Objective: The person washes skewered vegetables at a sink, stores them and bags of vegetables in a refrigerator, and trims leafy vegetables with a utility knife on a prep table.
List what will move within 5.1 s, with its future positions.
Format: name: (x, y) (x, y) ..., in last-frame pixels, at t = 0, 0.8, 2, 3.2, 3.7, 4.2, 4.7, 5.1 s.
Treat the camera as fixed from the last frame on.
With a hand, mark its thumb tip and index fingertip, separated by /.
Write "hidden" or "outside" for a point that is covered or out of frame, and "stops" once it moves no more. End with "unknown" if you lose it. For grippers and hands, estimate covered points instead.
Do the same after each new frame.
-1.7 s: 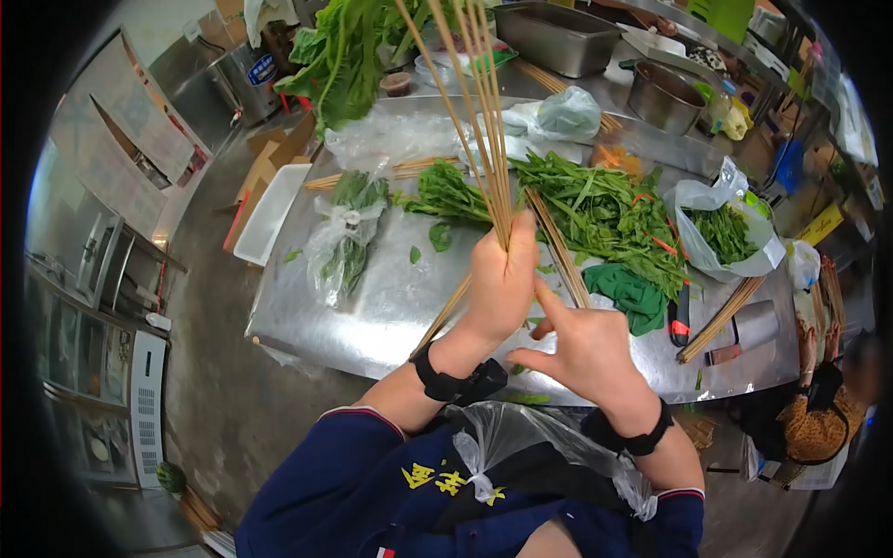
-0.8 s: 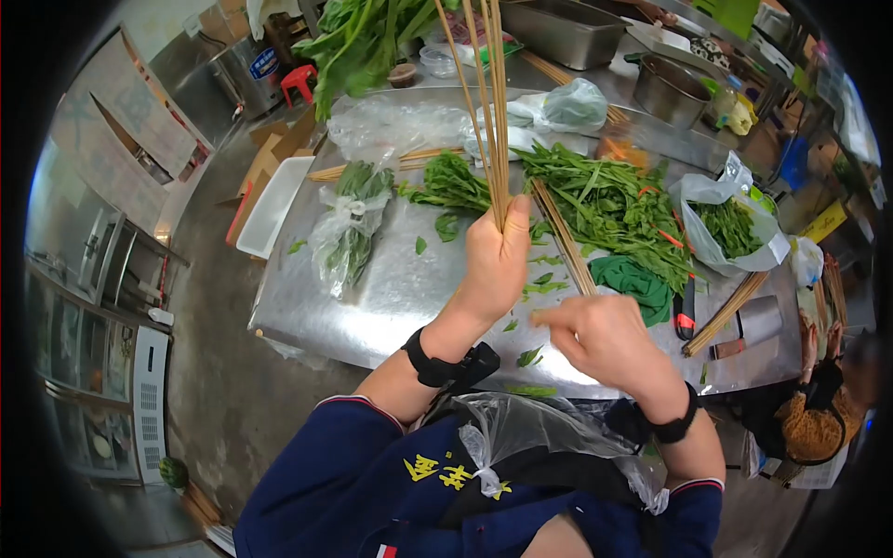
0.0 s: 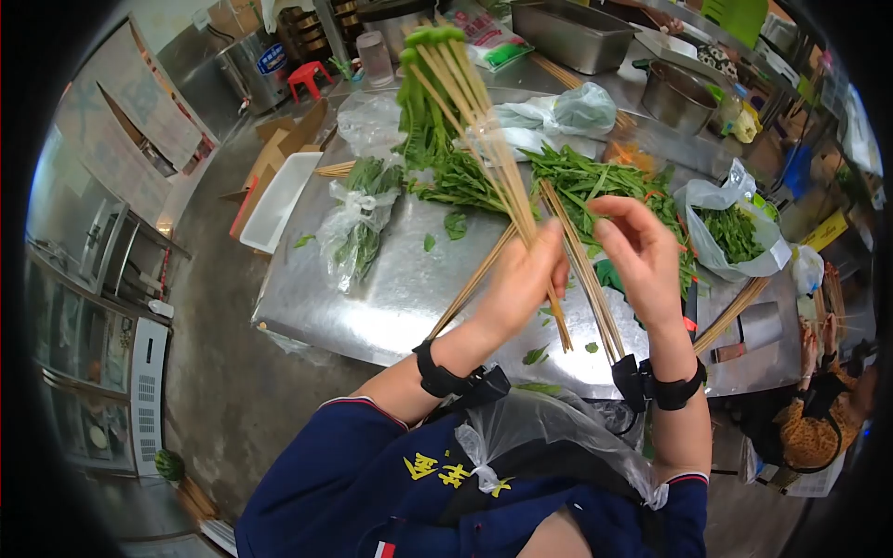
bunch of skewered leafy greens: (474, 133) (766, 221) hidden hidden hidden hidden hidden (68, 385)
bunch of skewered leafy greens: (477, 193) (504, 216) (509, 126) hidden hidden hidden hidden hidden
left hand: (552, 217)/(555, 270) (490, 309)/(478, 318) (627, 500)/(632, 446) unknown
right hand: (602, 223)/(601, 197) (758, 300)/(740, 293) (876, 251)/(864, 257) unknown

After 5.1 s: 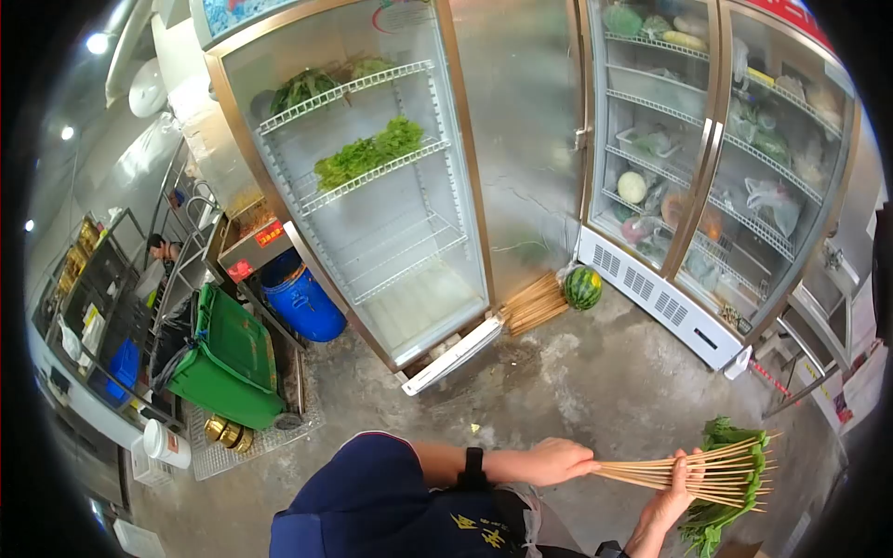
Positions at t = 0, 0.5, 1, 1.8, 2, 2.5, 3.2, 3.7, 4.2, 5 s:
bunch of skewered leafy greens: (705, 477) (821, 391) (861, 384) (846, 282) (841, 281) (839, 281) (845, 289) (846, 285) (846, 281) (849, 273)
left hand: (596, 465)/(581, 466) (768, 410)/(756, 428) (833, 395)/(826, 403) (845, 304)/(845, 311) (843, 302)/(842, 308) (848, 300)/(847, 306) (850, 310)/(850, 315) (852, 304)/(852, 308) (855, 298)/(855, 301) (859, 286)/(860, 291)
right hand: (684, 457)/(696, 447) (807, 389)/(807, 385) (852, 377)/(853, 375) (860, 320)/(858, 319) (853, 299)/(853, 296) (837, 278)/(835, 269) (844, 288)/(840, 290) (841, 287)/(839, 288) (842, 282)/(841, 284) (845, 274)/(843, 277)

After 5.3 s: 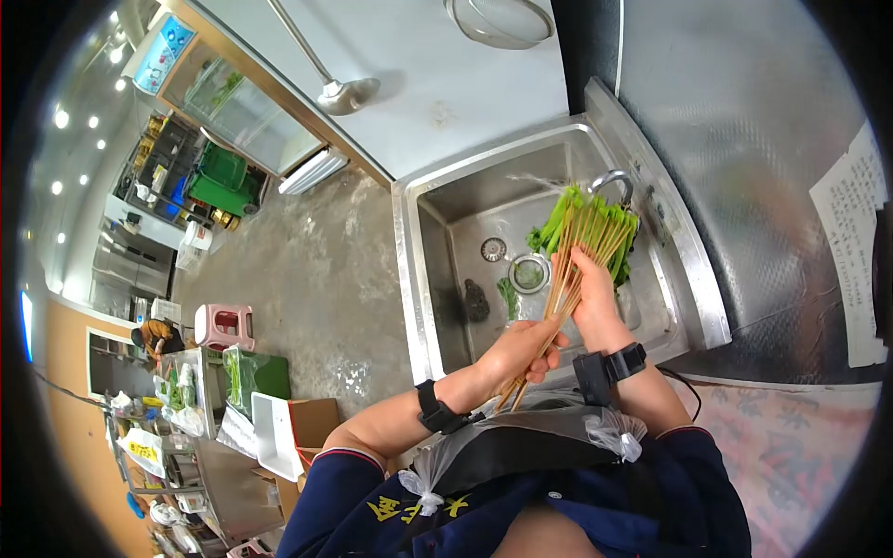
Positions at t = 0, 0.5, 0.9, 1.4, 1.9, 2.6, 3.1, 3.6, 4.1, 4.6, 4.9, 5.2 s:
bunch of skewered leafy greens: (582, 248) (554, 249) (552, 252) (571, 264) (541, 256) (573, 262) (541, 253) (535, 251) (551, 249) (527, 248) (572, 252) (578, 258)
left hand: (558, 313)/(562, 341) (533, 308)/(535, 336) (535, 316)/(537, 339) (550, 327)/(549, 348) (525, 315)/(536, 333) (534, 309)/(553, 338) (520, 309)/(534, 331) (517, 307)/(532, 328) (534, 314)/(541, 333) (514, 308)/(527, 327) (539, 317)/(550, 339) (533, 314)/(555, 335)
right hand: (575, 243)/(571, 241) (553, 240)/(544, 239) (557, 250)/(545, 247) (570, 253)/(565, 253) (542, 254)/(532, 250) (569, 254)/(560, 254) (538, 246)/(524, 248) (556, 242)/(535, 242) (565, 243)/(543, 242) (559, 239)/(524, 239) (570, 243)/(563, 243) (575, 248)/(564, 244)

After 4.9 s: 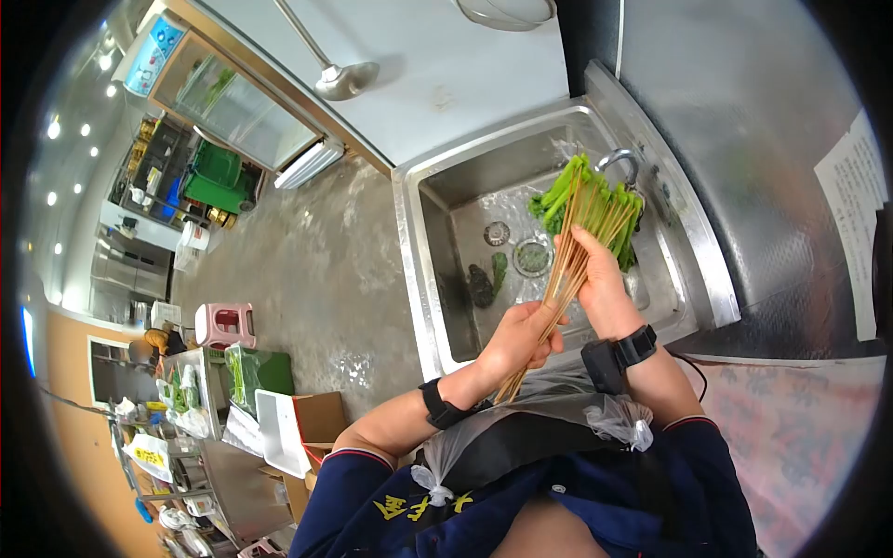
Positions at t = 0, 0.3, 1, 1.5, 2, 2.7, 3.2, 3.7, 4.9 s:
bunch of skewered leafy greens: (583, 230) (588, 236) (583, 245) (548, 226) (561, 231) (553, 228) (575, 247) (549, 232) (551, 222)
left hand: (553, 296)/(565, 319) (546, 293)/(569, 314) (531, 306)/(532, 323) (530, 300)/(529, 311) (535, 303)/(533, 315) (524, 281)/(524, 297) (546, 301)/(540, 317) (524, 287)/(522, 306) (527, 290)/(520, 309)
right hand: (579, 222)/(571, 222) (585, 227)/(573, 223) (578, 238)/(570, 228) (561, 229)/(546, 225) (574, 243)/(561, 242) (670, 234)/(662, 236) (668, 211)/(665, 211) (654, 208)/(651, 210) (640, 207)/(637, 216)

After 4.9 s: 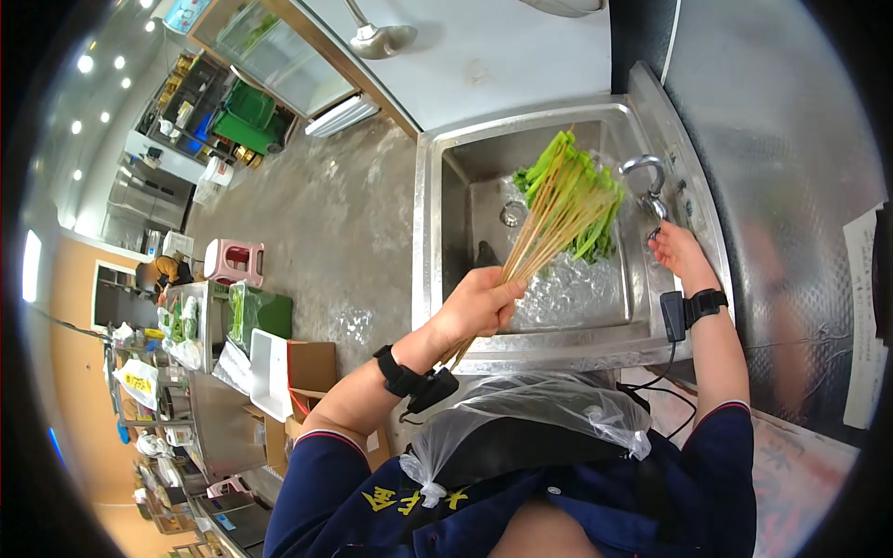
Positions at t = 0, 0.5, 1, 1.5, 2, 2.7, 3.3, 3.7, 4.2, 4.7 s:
bunch of skewered leafy greens: (561, 215) (570, 233) (524, 232) (493, 235) (333, 203) (221, 168) (219, 144) (217, 131) (214, 117) (228, 111)
chrome faucet handle: (660, 218) (661, 207) (630, 211) hidden hidden hidden hidden hidden hidden hidden
glass refrigerator door: (279, 56) (279, 56) (279, 56) (279, 56) (279, 56) (279, 56) (279, 56) (279, 56) (279, 56) (243, 42)
left hand: (523, 279)/(513, 297) (531, 292)/(519, 307) (488, 315)/(488, 331) (274, 329)/(288, 330) (244, 298)/(252, 297) (207, 210)/(205, 203) (212, 163)/(214, 165) (208, 146)/(208, 149) (205, 130)/(204, 130) (218, 122)/(217, 123)
right hand: (660, 219)/(656, 227) (674, 206)/(669, 205) (502, 230)/(498, 220) (445, 233)/(457, 209) (286, 191)/(295, 179) (212, 187)/(215, 179) (208, 160)/(212, 155) (232, 95)/(235, 95) (239, 71)/(247, 66) (239, 74)/(243, 70)

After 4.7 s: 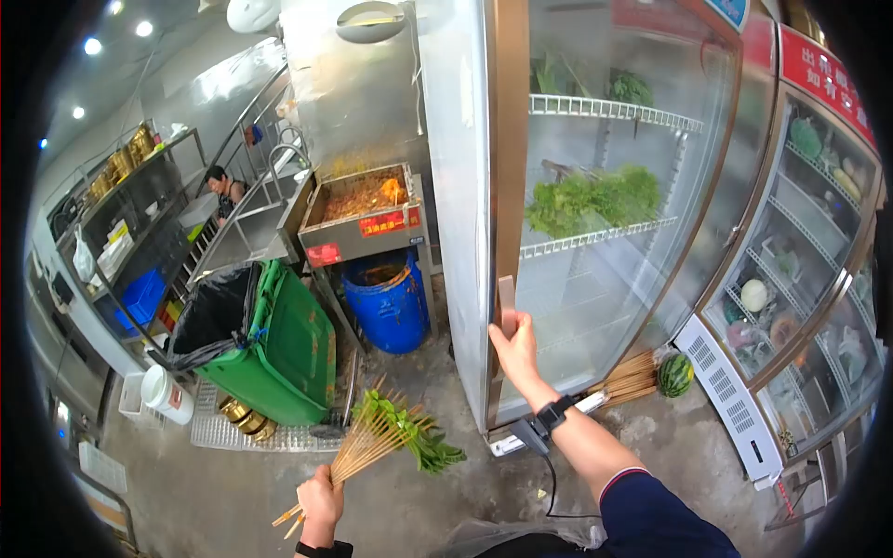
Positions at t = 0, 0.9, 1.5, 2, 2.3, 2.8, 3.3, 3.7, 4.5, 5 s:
bunch of skewered leafy greens: (380, 437) (592, 357) (581, 286) (570, 282) (563, 282) (580, 282) (580, 282) (580, 282) hidden hidden
glass refrigerator door: (607, 216) (736, 378) (708, 374) (699, 380) (699, 378) (726, 374) (739, 313) (598, 222) (622, 447) hidden
left hand: (340, 474)/(331, 475) (554, 371)/(547, 373) (553, 285)/(548, 291) (539, 274)/(532, 276) (536, 279)/(523, 269) (616, 354)/(619, 345) (559, 431)/(574, 387) (522, 358)/(500, 317) unknown
right hand: (493, 324)/(512, 312) (764, 460)/(767, 446) (786, 432)/(788, 446) (777, 440)/(778, 454) (774, 453)/(773, 465) (756, 493)/(757, 490) (599, 446)/(624, 428) (562, 487)/(596, 462) unknown

